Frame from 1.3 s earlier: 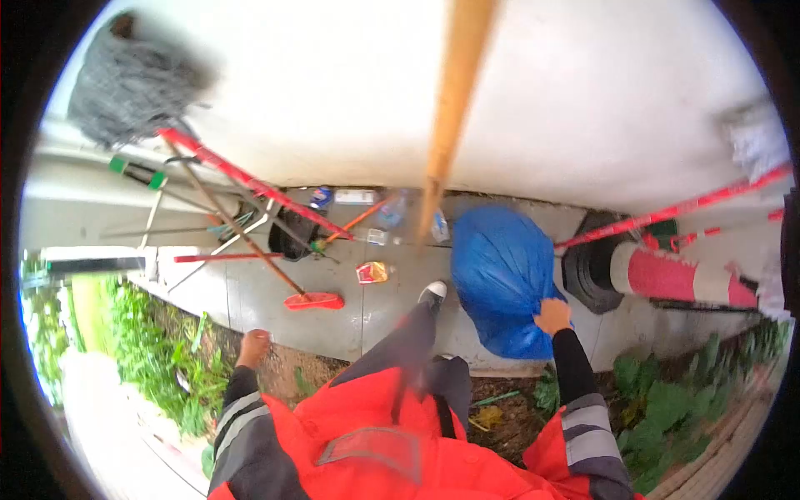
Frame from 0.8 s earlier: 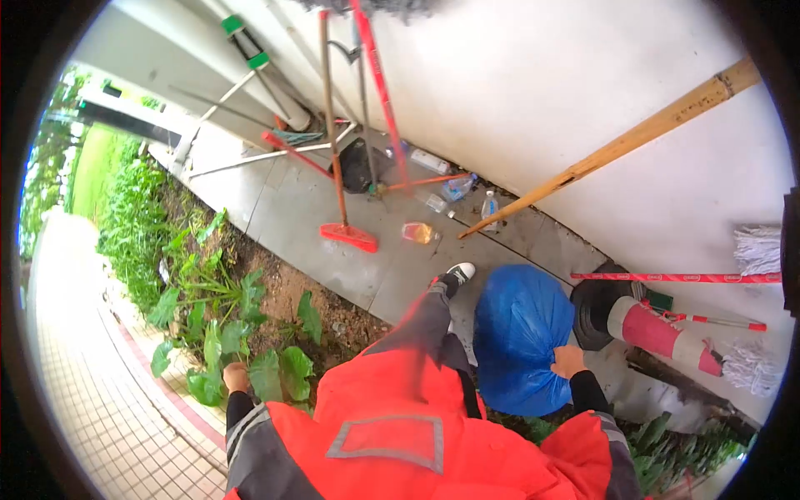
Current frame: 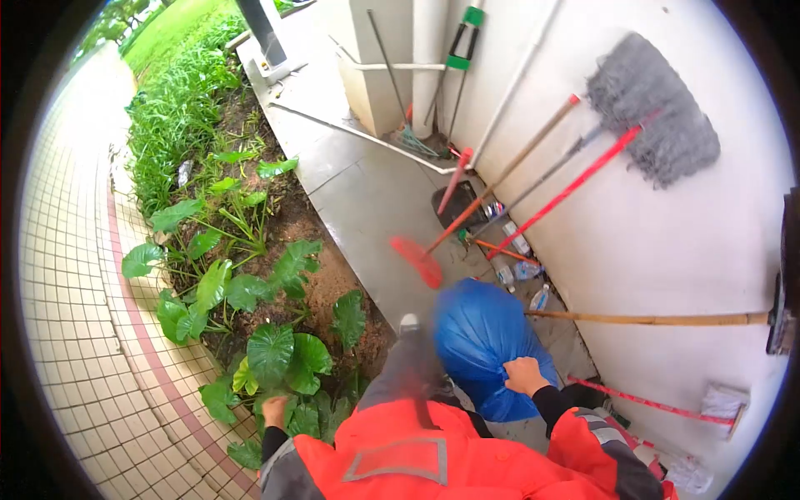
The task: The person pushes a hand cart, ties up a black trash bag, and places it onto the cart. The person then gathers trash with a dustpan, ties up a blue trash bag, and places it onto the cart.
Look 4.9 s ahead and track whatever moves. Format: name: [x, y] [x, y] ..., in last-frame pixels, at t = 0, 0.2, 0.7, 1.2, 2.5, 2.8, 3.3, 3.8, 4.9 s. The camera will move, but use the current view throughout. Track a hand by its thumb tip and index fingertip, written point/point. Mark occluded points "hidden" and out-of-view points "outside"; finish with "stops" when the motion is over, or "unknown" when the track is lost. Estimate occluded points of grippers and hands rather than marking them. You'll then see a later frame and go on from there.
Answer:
blue trash bag: [488, 346] [451, 303] [306, 212] [241, 135] outside outside outside outside outside
left hand: [284, 396]/[285, 396] [325, 369]/[329, 371] [262, 254]/[293, 229] unknown
right hand: [509, 379]/[509, 371] [463, 332]/[459, 321] [252, 165]/[250, 158] [202, 64]/[200, 63] outside outside outside outside outside

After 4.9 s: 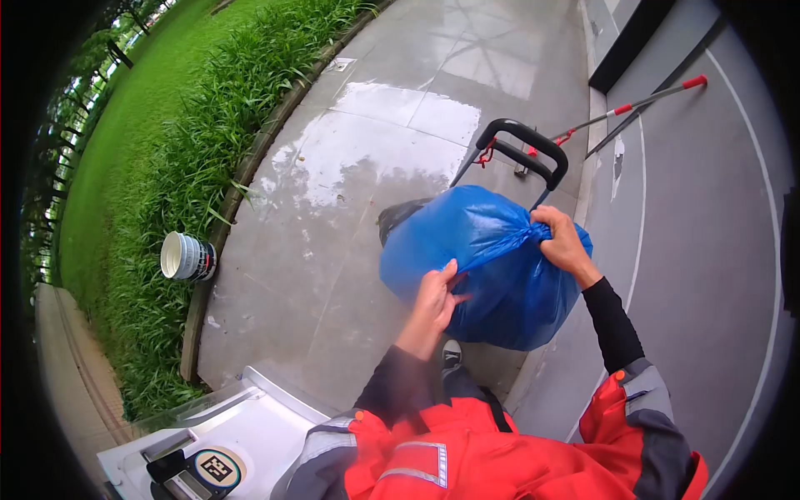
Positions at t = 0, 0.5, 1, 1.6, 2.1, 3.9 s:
blue trash bag: [482, 267] [468, 247] [473, 251] stops
left hand: [451, 260]/[459, 264] [445, 239]/[447, 246] [449, 241]/[447, 251] [436, 276]/[438, 282] [428, 281]/[429, 283] [263, 97]/[266, 99]
right hand: [545, 240]/[533, 226] [509, 240]/[508, 230] [494, 262]/[507, 236] [489, 279]/[491, 272] [507, 281]/[501, 278] [350, 19]/[365, 17]

